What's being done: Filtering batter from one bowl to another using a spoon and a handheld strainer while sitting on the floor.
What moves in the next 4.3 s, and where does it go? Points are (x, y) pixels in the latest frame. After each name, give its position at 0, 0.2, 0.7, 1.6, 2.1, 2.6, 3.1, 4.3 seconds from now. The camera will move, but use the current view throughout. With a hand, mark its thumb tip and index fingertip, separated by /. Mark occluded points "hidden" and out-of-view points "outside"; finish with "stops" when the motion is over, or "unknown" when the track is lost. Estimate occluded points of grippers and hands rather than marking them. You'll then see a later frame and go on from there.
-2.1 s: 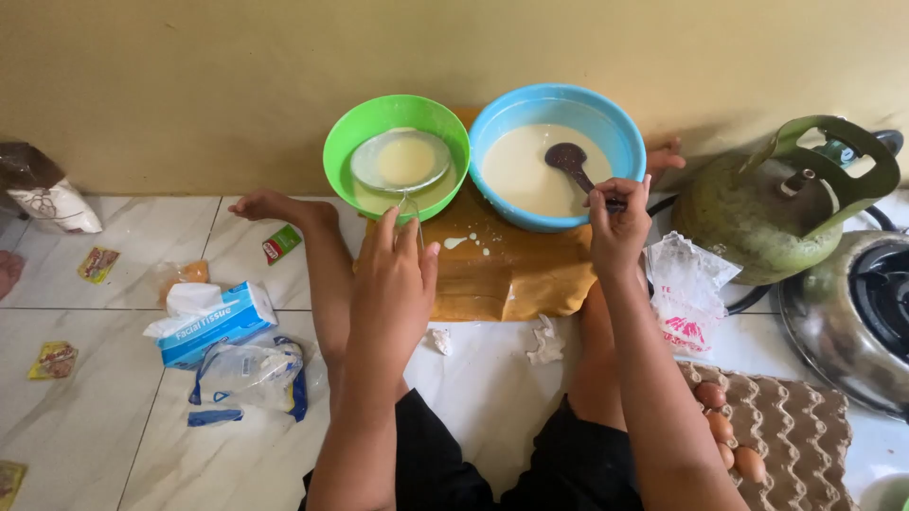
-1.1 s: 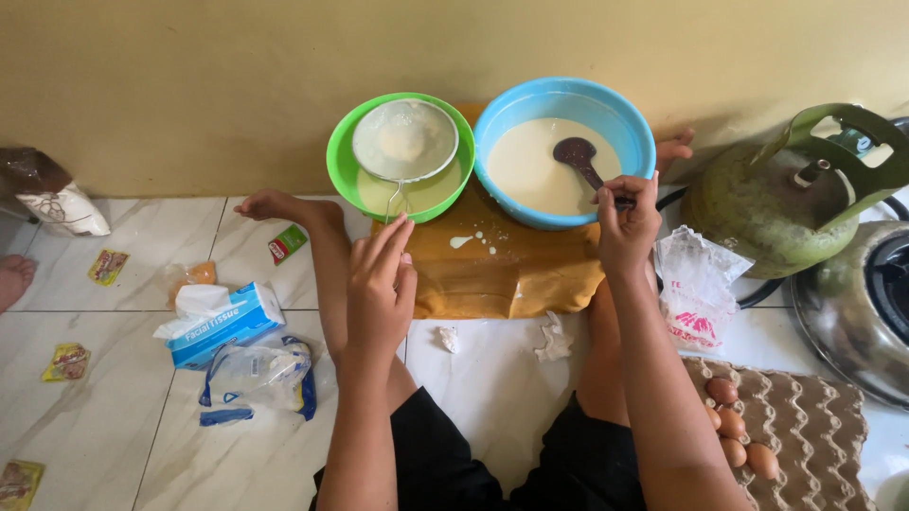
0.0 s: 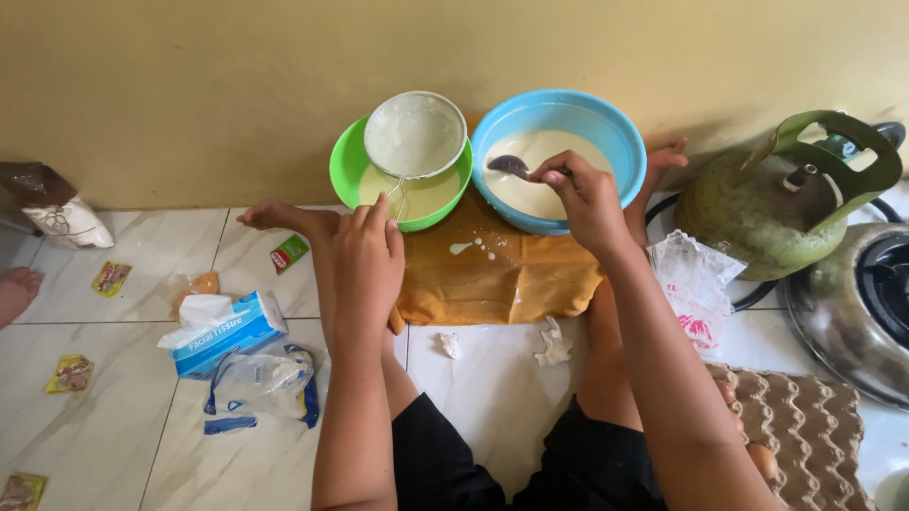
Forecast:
metal mesh strainer: (415, 136) (414, 136) (414, 135) (423, 122) stops
dark brown spoon: (528, 175) (541, 201) (536, 151) (561, 134) (540, 179) (545, 142) (534, 153) (557, 132)
right hand: (546, 172)/(538, 175) (572, 183)/(565, 191) (543, 151)/(546, 153) (575, 130)/(572, 133) (574, 142)/(573, 150) (560, 139)/(560, 138) (550, 152)/(549, 150) (588, 131)/(585, 128)

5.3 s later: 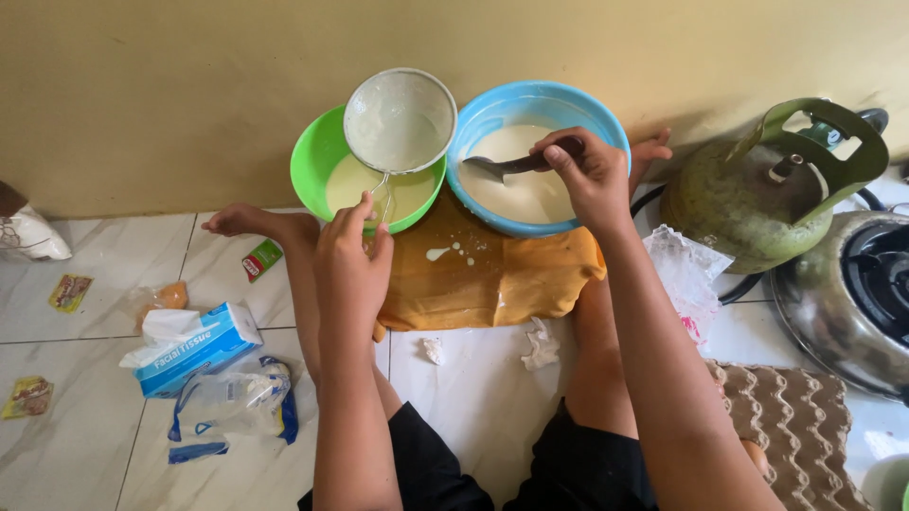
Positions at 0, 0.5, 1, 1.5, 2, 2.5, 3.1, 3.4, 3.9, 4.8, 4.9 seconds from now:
metal mesh strainer: (401, 122) (398, 122) (391, 112) (373, 128) (351, 146) (316, 136) stops
dark brown spoon: (514, 166) (516, 167) (515, 173) (515, 173) (516, 173) (521, 174) (503, 214) stops
green plastic bowl: (368, 169) (365, 168) (365, 153) stops
left hand: (382, 230)/(370, 195) (384, 225)/(371, 191) (383, 208)/(371, 171) (382, 227)/(368, 179) (403, 238)/(382, 200) (329, 239)/(338, 178) (334, 209)/(322, 177) (340, 208)/(333, 173) (332, 191)/(295, 157) (319, 176)/(274, 142) (340, 181)/(279, 138)
right hand: (546, 147)/(539, 146) (557, 147)/(550, 144) (559, 152)/(553, 149) (560, 151)/(554, 149) (563, 153)/(557, 151) (568, 145)/(577, 130) (542, 215)/(538, 201) (515, 201)/(516, 193) (447, 94)/(455, 83) (448, 101)/(461, 99) (450, 107)/(462, 104)

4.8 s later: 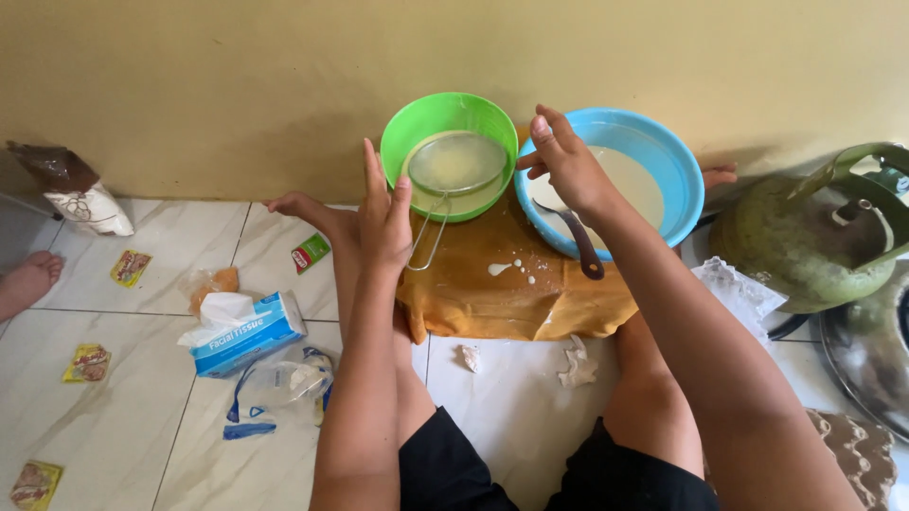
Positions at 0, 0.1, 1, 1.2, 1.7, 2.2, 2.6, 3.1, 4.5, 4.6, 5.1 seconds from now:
metal mesh strainer: (456, 163) (456, 163) (456, 163) (456, 163) (456, 163) (456, 163) (478, 174) stops
dark brown spoon: (575, 227) (575, 227) (581, 227) (583, 229) (587, 232) (610, 242) (584, 210) (572, 204) (606, 196) (600, 210) (606, 190)
green plastic bowl: (449, 156) (449, 156) (452, 159) (449, 175) (451, 183) stops
left hand: (406, 174)/(365, 139) (423, 181)/(369, 135) (417, 196)/(380, 163) (415, 213)/(383, 179) (400, 262)/(383, 235) (468, 312)/(452, 269) (486, 309)/(474, 303) (409, 287)/(420, 277) (409, 294)/(417, 272) (406, 294)/(414, 272) (414, 296)/(418, 305)
right hand: (538, 115)/(543, 113) (539, 121)/(543, 118) (576, 268)/(582, 249) (582, 271)/(586, 256) (604, 276)/(604, 270) (629, 278)/(636, 284) (600, 238)/(591, 221) (590, 218)/(590, 210) (618, 215)/(614, 217) (621, 223)/(614, 227) (619, 216)/(615, 211)

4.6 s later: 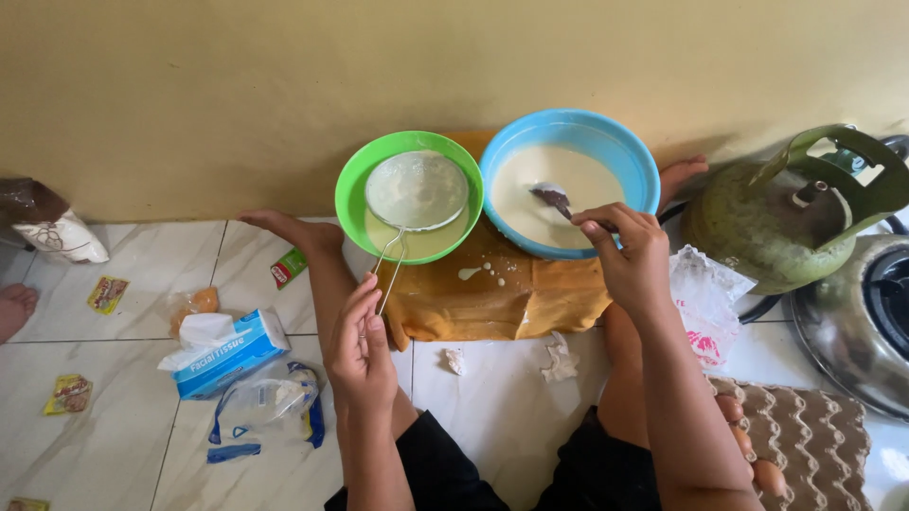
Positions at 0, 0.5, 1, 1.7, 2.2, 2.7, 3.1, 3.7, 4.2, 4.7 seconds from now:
dark brown spoon: (562, 207) (568, 186) (580, 221) (571, 216) (551, 234) (583, 190) (552, 219) (595, 178) (458, 197) (449, 185)
left hand: (372, 315)/(379, 291) (380, 317)/(385, 324) (368, 324)/(371, 328) (401, 305)/(387, 273) (395, 303)/(380, 279) (415, 294)/(409, 267) (414, 293)/(409, 266) (416, 293)/(414, 268) stops
right hand: (583, 220)/(576, 225) (582, 212)/(578, 207) (603, 241)/(598, 236) (598, 237)/(590, 230) (589, 252)/(580, 245) (585, 207)/(592, 207) (597, 218)/(585, 223) (690, 213)/(674, 205) (522, 206)/(502, 198) (511, 192)/(497, 188)

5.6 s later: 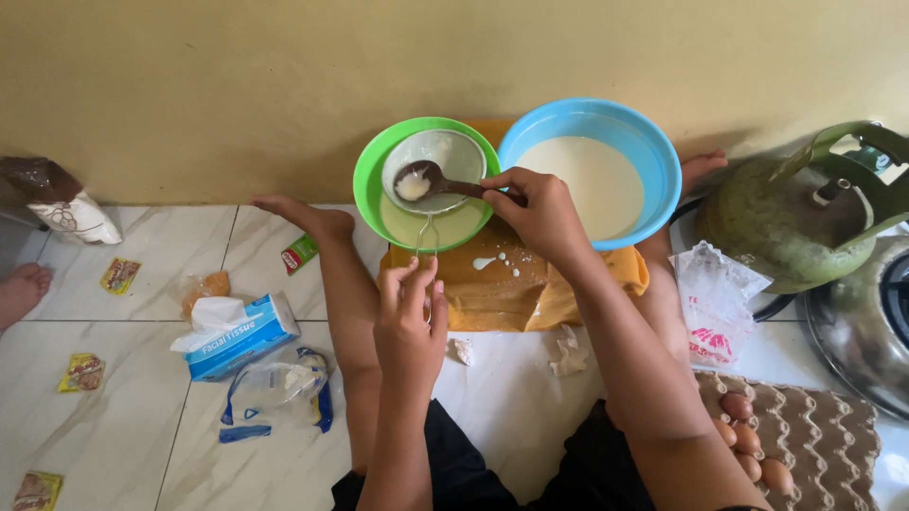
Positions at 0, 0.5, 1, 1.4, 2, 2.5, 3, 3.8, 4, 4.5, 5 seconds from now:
dark brown spoon: (452, 186) (467, 158) (449, 178) (460, 170) (449, 179) (446, 195) (448, 192) (447, 191) (453, 201) (630, 197) (586, 230)
right hand: (491, 199)/(485, 189) (495, 192)/(490, 167) (496, 201)/(489, 186) (501, 200)/(497, 188) (496, 206)/(489, 192) (496, 225)/(487, 209) (493, 219)/(484, 204) (496, 222)/(481, 203) (506, 233)/(493, 215) (660, 216)/(667, 205) (621, 249)/(616, 238)

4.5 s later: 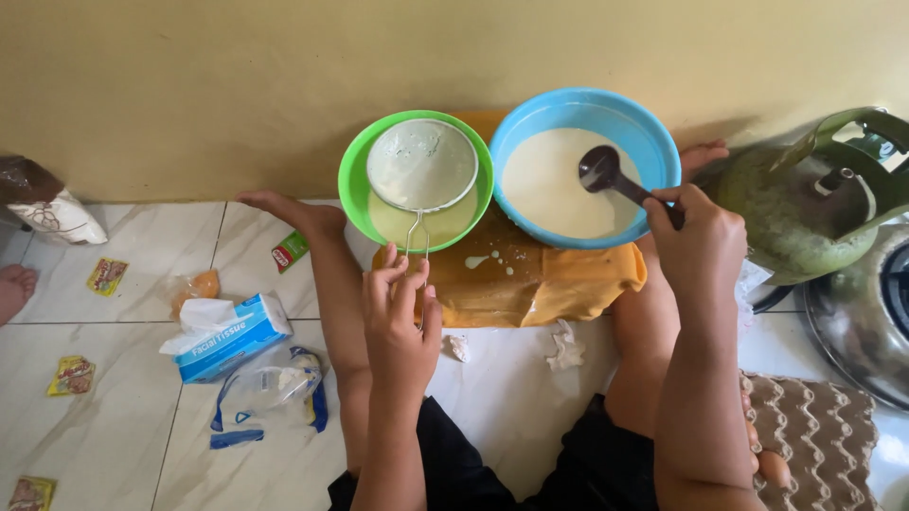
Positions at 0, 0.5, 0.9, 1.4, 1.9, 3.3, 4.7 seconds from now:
dark brown spoon: (625, 186) (579, 221) (575, 216) (573, 218) (567, 198) (467, 165) (429, 173)
right hand: (655, 206)/(662, 195) (615, 240)/(611, 229) (625, 239)/(618, 230) (629, 245)/(623, 234) (630, 222)/(619, 212) (499, 181)/(498, 168) (488, 195)/(478, 183)

